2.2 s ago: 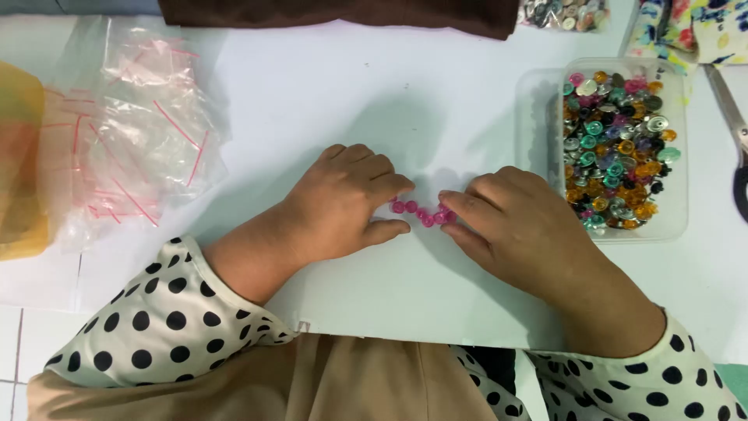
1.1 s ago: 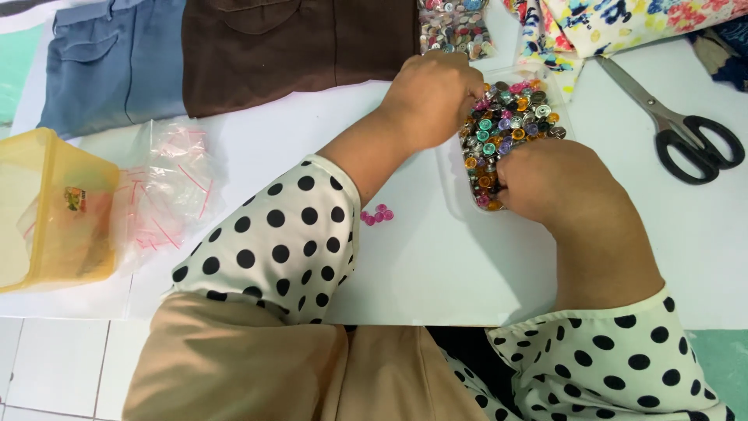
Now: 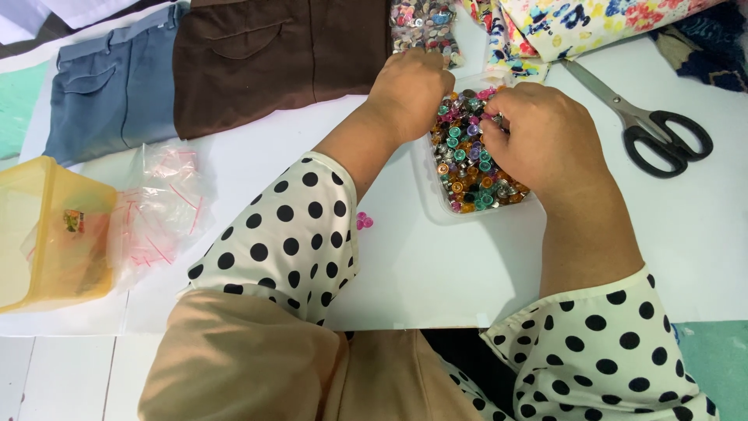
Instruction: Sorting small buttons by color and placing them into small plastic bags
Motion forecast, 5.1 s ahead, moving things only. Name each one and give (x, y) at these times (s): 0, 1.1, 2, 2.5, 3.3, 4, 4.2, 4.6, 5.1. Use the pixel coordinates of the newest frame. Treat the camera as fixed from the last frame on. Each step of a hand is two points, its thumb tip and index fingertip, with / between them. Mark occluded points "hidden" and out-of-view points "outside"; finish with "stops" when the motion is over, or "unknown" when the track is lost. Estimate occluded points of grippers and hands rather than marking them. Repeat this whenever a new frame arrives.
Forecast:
left hand: (422, 106)/(438, 99) (327, 197)/(326, 194) (333, 241)/(326, 198) (336, 244)/(332, 208) (341, 245)/(340, 219) (321, 222)/(332, 233) (324, 218)/(329, 216) (324, 236)/(321, 203) (326, 241)/(325, 215)
right hand: (491, 119)/(495, 117) (385, 180)/(387, 177) (368, 217)/(353, 197) (360, 223)/(345, 200) (376, 207)/(360, 206) (381, 209)/(355, 193) (370, 208)/(344, 204) (378, 205)/(351, 199) (373, 206)/(339, 201)

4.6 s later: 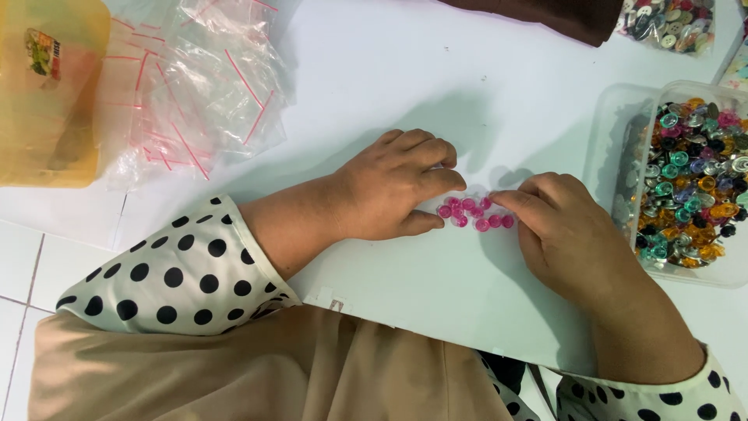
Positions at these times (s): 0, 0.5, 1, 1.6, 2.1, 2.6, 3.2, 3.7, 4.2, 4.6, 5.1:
small clear zip bag with red seal: hidden hidden hidden hidden hidden hidden hidden hidden (197, 184) (235, 168) (420, 153)
left hand: (437, 224)/(457, 186) (439, 233)/(464, 208) (434, 225)/(458, 198) (431, 224)/(448, 217) (432, 230)/(455, 209) (442, 205)/(464, 184) (313, 309)/(311, 276) (238, 252)/(213, 224) (212, 218)/(147, 176) (239, 156)/(235, 140) (347, 197)/(340, 126)
right hand: (529, 217)/(496, 193) (523, 216)/(484, 194) (535, 216)/(497, 199) (538, 217)/(501, 199) (537, 210)/(500, 199) (550, 185)/(517, 172) (477, 228)/(463, 217) (245, 202)/(226, 189) (225, 173)/(218, 171) (229, 189)/(217, 195) (444, 160)/(441, 156)

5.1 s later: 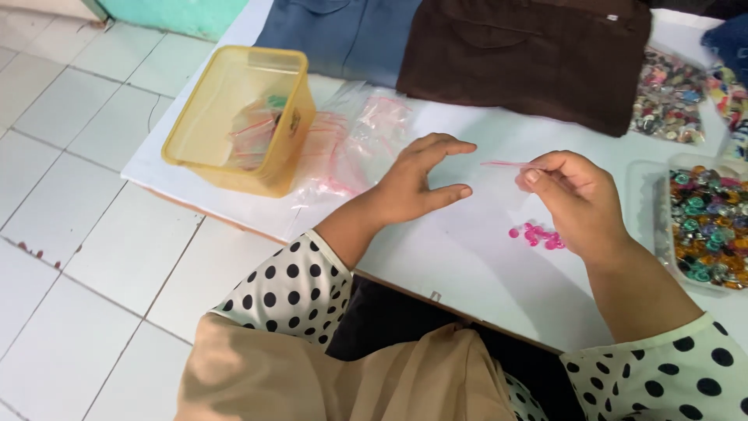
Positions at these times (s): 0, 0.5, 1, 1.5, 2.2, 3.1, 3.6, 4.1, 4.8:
small clear zip bag with red seal: (514, 171) (535, 162) (539, 178) (542, 184) (555, 180) (543, 186) (522, 155) (527, 171) (533, 172)
left hand: (469, 192)/(472, 149) (539, 169)/(531, 171) (537, 178)/(526, 183) (538, 178)/(529, 179) (557, 197)/(571, 141) (535, 205)/(549, 169) (536, 171)/(534, 137) (536, 195)/(540, 154) (542, 198)/(545, 151)
right hand: (530, 174)/(527, 173) (577, 170)/(589, 149) (562, 182)/(557, 185) (545, 192)/(551, 190) (552, 188)/(558, 196) (565, 190)/(545, 193) (555, 242)/(555, 240) (561, 225)/(563, 227) (550, 250)/(548, 248)

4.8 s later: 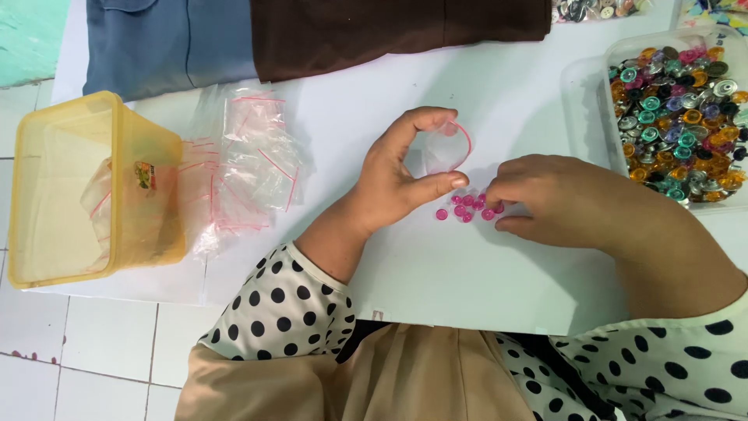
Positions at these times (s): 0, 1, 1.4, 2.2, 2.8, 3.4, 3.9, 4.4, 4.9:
small clear zip bag with red seal: (444, 150) (413, 124) (438, 150) (452, 164) (406, 130) (400, 122) (450, 174) (415, 138) (406, 142)
left hand: (464, 181)/(450, 117) (435, 144)/(414, 96) (461, 175)/(447, 123) (476, 198)/(467, 140) (405, 128)/(405, 88) (412, 131)/(407, 83) (470, 203)/(473, 146) (393, 135)/(418, 91) (364, 113)/(422, 87)
right hand: (504, 222)/(502, 220) (490, 192)/(486, 167) (493, 209)/(499, 210) (494, 161)/(490, 157) (469, 216)/(482, 204) (485, 206)/(497, 210) (477, 180)/(478, 154) (461, 215)/(462, 195) (469, 209)/(478, 205)

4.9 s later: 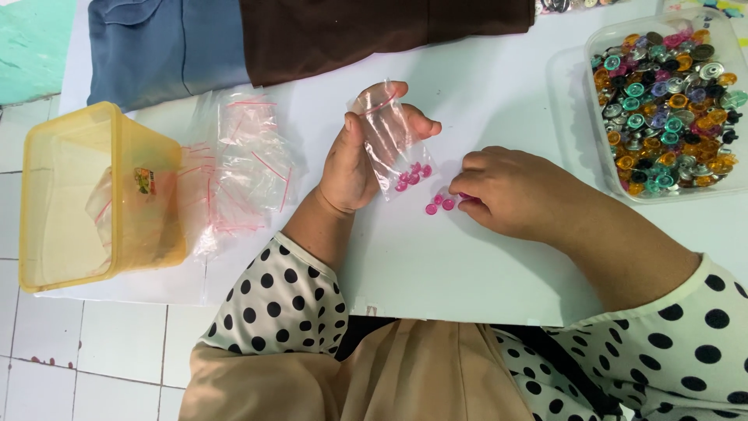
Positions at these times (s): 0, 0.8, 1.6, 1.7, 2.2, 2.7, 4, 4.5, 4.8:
small clear zip bag with red seal: (392, 140) (433, 161) (417, 141) (402, 129) (419, 144) (438, 160) (445, 170) (422, 145) (417, 149)
bunch of small pink buttons: (443, 203) (443, 203) (443, 203) (443, 203) (443, 203) (408, 180) (433, 190) (425, 180) (400, 195)
left hand: (348, 114)/(405, 86) (452, 185)/(446, 135) (436, 163)/(426, 116) (422, 146)/(407, 103) (441, 166)/(427, 118) (460, 186)/(452, 135) (471, 193)/(466, 142) (426, 152)/(427, 107) (401, 158)/(417, 101)
right hand: (461, 205)/(470, 200) (488, 146)/(479, 143) (470, 159)/(471, 157) (457, 192)/(456, 178) (461, 197)/(438, 174) (468, 172)/(471, 147) (471, 158)/(448, 167) (474, 145)/(475, 119) (450, 181)/(453, 170)

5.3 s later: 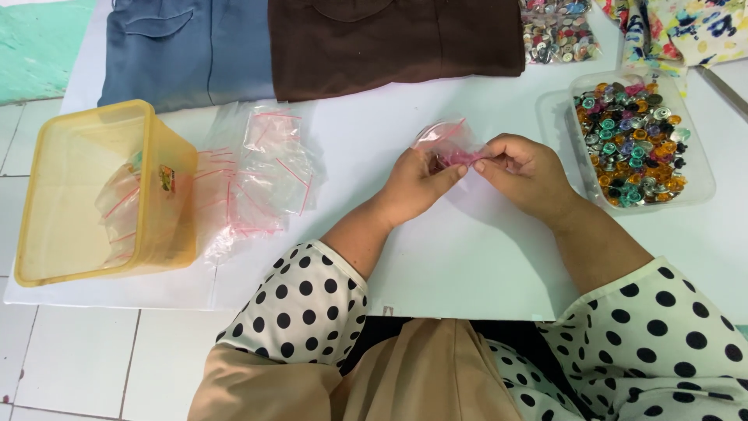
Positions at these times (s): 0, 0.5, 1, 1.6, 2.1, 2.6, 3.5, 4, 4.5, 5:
small clear zip bag with red seal: (449, 145) (469, 141) (477, 140) (487, 146) (494, 143) (489, 127) (485, 132) (477, 138) (484, 142) (490, 143)
bunch of small pink buttons: (457, 158) (463, 158) (469, 160) (473, 165) (479, 165) (481, 156) (478, 160) (482, 163) (486, 169) (479, 166)
left hand: (466, 167)/(465, 150) (469, 172)/(459, 140) (474, 174)/(471, 150) (477, 180)/(475, 151) (476, 168)/(474, 160) (468, 164)/(464, 161) (479, 174)/(474, 155) (474, 161)/(474, 157) (470, 157)/(476, 160) (481, 170)/(478, 157)
right hand: (476, 166)/(478, 161) (478, 169)/(481, 159) (484, 167)/(489, 162) (493, 161)/(493, 161) (487, 166)/(488, 153) (510, 144)/(504, 132) (500, 157)/(502, 142) (500, 156)/(502, 138) (503, 154)/(506, 144) (488, 169)/(488, 156)

